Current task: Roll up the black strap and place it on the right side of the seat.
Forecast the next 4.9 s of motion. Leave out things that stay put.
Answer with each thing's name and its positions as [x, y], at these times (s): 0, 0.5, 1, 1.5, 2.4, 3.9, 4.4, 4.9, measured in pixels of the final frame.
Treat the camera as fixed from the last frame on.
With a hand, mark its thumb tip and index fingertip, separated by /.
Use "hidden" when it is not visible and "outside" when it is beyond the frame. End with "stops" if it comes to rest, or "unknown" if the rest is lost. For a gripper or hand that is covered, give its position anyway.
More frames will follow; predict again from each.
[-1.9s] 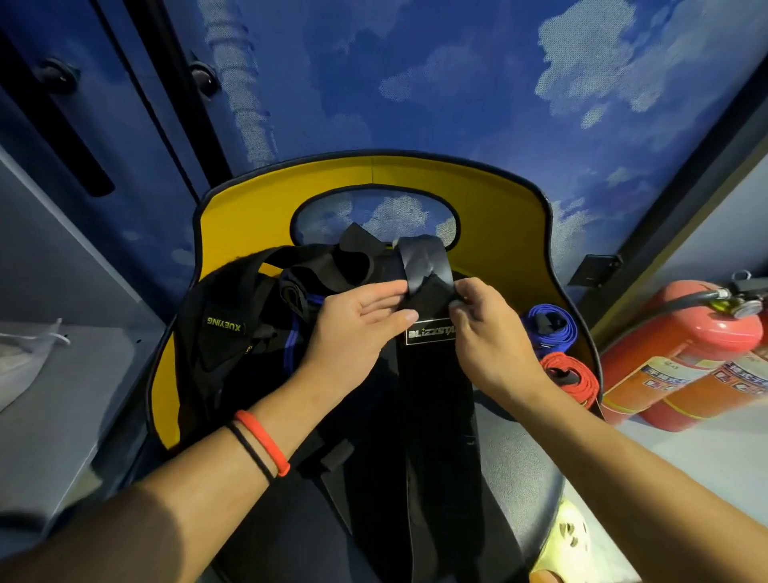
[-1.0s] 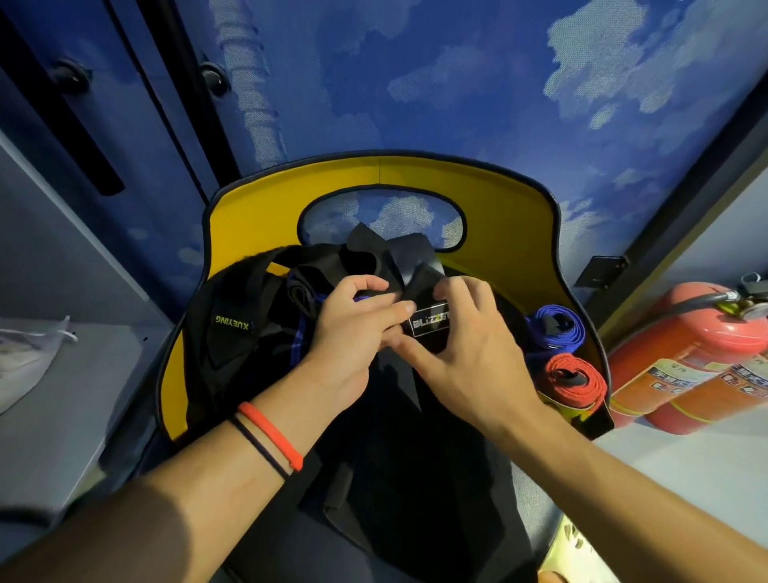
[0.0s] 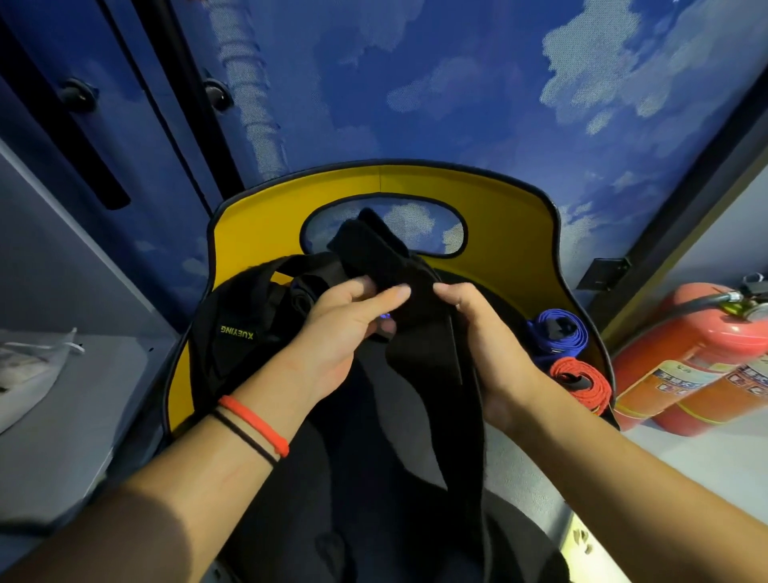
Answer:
black strap with white logo: [439, 355] [408, 318] [404, 308] [401, 311] [396, 319] [405, 353] [412, 382] [411, 362]
left hand: [406, 290]/[406, 283] [394, 270]/[379, 265] [395, 263]/[382, 252] [394, 272]/[370, 262] [370, 293]/[372, 247] [402, 328]/[403, 315] [408, 366]/[409, 327] [406, 336]/[407, 300]
right hand: [431, 293]/[395, 302] [404, 314]/[427, 284] [373, 340]/[410, 292] [374, 336]/[423, 299] [379, 364]/[411, 297] [379, 407]/[413, 367] [385, 466]/[426, 386] [383, 433]/[425, 370]

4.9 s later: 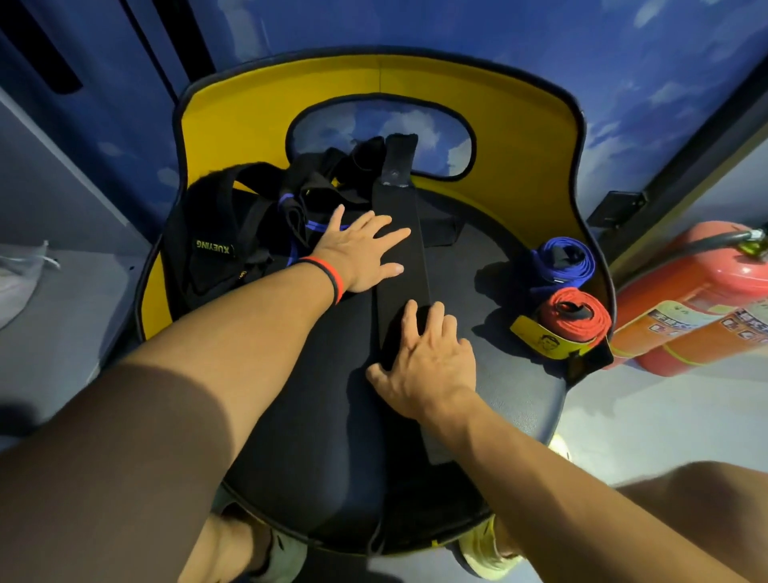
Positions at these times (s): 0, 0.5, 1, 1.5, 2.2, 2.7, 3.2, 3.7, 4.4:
black strap with white logo: [403, 288] [410, 326] [413, 339] [420, 363] [417, 361] [416, 353] [412, 343] [410, 338] [419, 353]
left hand: [399, 262]/[403, 224] [398, 268]/[390, 231] [406, 433]/[407, 436] [420, 535]/[424, 513] [423, 532]/[432, 496] [418, 512]/[421, 488] [417, 491]/[404, 485] [422, 504]/[409, 471] [411, 486]/[399, 492]
right hand: [370, 357]/[417, 296] [387, 430]/[422, 360] [430, 457]/[431, 394] [445, 499]/[450, 495] [459, 523]/[447, 508] [456, 505]/[438, 489] [457, 513]/[445, 474] [452, 498]/[447, 468] [444, 481]/[459, 481]

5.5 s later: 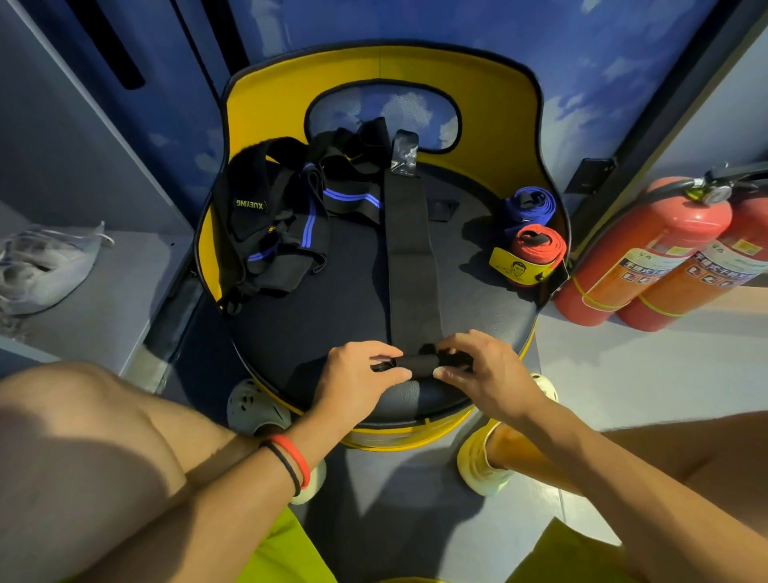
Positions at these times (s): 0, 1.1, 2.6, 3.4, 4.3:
black strap with white logo: [412, 270] [411, 272] [417, 279] [417, 294] [420, 292]
left hand: [406, 370]/[400, 352] [399, 338]/[396, 337] [404, 345]/[398, 324] [408, 332]/[379, 369] [388, 313]/[390, 330]
right hand: [436, 368]/[436, 347] [436, 365]/[431, 331] [433, 354]/[434, 321] [432, 349]/[433, 333] [441, 342]/[430, 306]

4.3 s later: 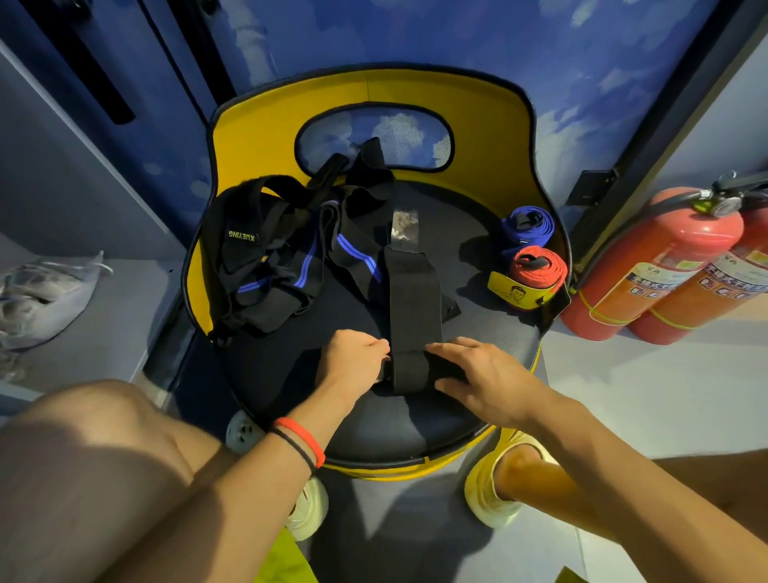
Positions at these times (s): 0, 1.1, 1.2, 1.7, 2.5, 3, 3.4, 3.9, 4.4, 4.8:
black strap with white logo: [414, 322] [412, 332] [411, 333] [417, 341] [415, 342] [418, 337] [416, 346] [416, 344] [417, 366] [412, 357]
left hand: [382, 344]/[384, 363] [401, 334]/[386, 343] [398, 330]/[389, 344] [407, 360]/[391, 344] [390, 327]/[380, 348] [373, 321]/[380, 292] [319, 258]/[334, 235] [351, 281]/[348, 261] [406, 414]/[418, 355] [410, 388]/[411, 344]
right hand: [438, 376]/[425, 337] [430, 387]/[428, 337] [428, 375]/[428, 332] [434, 374]/[430, 333] [431, 401]/[418, 351] [431, 385]/[425, 337] [433, 399]/[420, 349] [425, 393]/[413, 344] [418, 394]/[410, 342] [418, 397]/[415, 342]

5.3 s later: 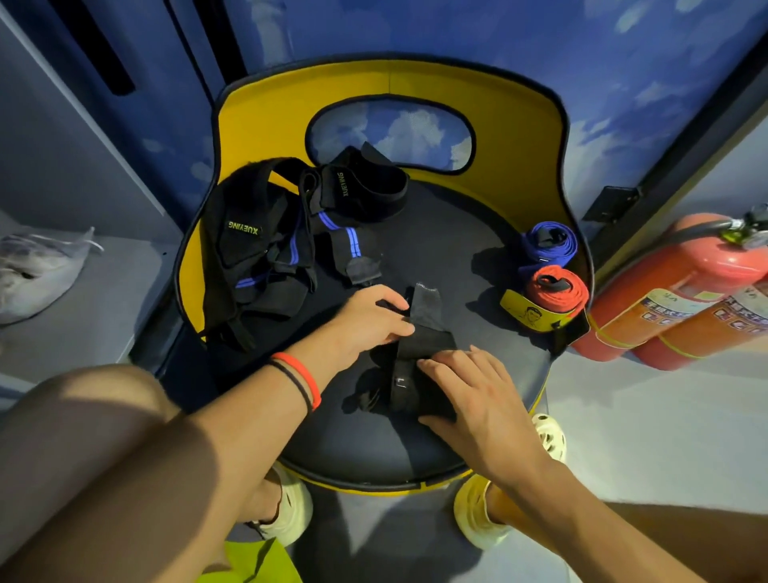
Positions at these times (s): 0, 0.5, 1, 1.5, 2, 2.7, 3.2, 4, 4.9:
black strap with white logo: [418, 370] [421, 360] [426, 350] [408, 364] [405, 357] [445, 349] [446, 357] [448, 370] [443, 335]
left hand: [410, 329]/[408, 312] [403, 318]/[420, 305] [433, 363]/[419, 332] [414, 385]/[400, 362] [407, 325]/[393, 354] [420, 388]/[414, 327] [433, 391]/[425, 332] [432, 407]/[440, 336] [446, 371]/[439, 316]
right hand: [424, 420]/[423, 366] [421, 402]/[419, 346] [420, 376]/[418, 330] [412, 388]/[417, 356] [412, 399]/[418, 332] [437, 394]/[446, 336] [448, 399]/[455, 321] [449, 406]/[450, 350] [445, 374]/[459, 313]

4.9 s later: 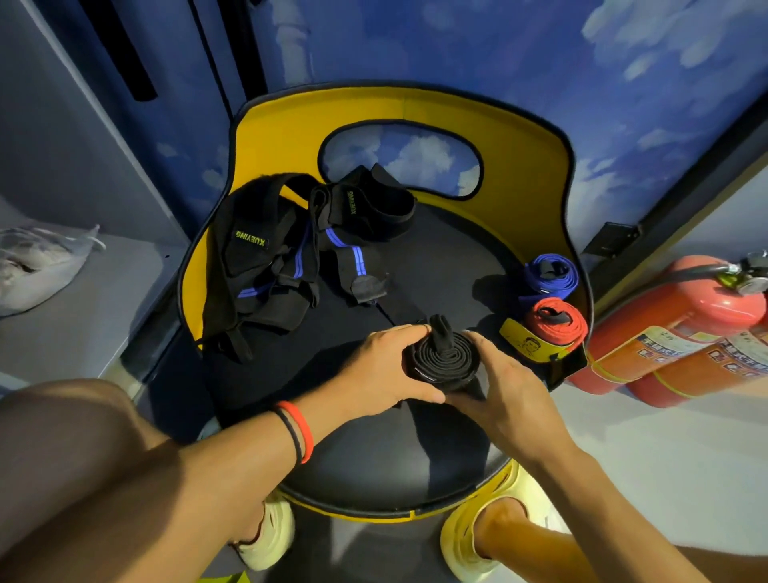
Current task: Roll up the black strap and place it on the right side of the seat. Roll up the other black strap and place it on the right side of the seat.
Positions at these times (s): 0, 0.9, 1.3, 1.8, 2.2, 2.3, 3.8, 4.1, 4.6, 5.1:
black strap with white logo: [443, 358] [524, 238] stops
black strap with blue stripes: [304, 249] [304, 249] [304, 249] [304, 249] [304, 249] [304, 249] [319, 251] [313, 245] [306, 243] [310, 239]
left hand: [444, 396]/[439, 339] [517, 266]/[516, 221] [507, 275]/[506, 220] [384, 266]/[385, 236] [275, 253]/[293, 241] [280, 252]/[298, 242] [280, 240]/[303, 225] [264, 215]/[291, 208] [240, 241]/[261, 227] [259, 237]/[276, 229]
right hand: [442, 399]/[459, 337] [543, 289]/[538, 252] [540, 296]/[537, 272] [415, 276]/[418, 225] [366, 281]/[361, 241] [359, 301]/[359, 237] [401, 247]/[392, 214] [355, 268]/[357, 255] [290, 321]/[294, 316] [358, 242]/[354, 247]

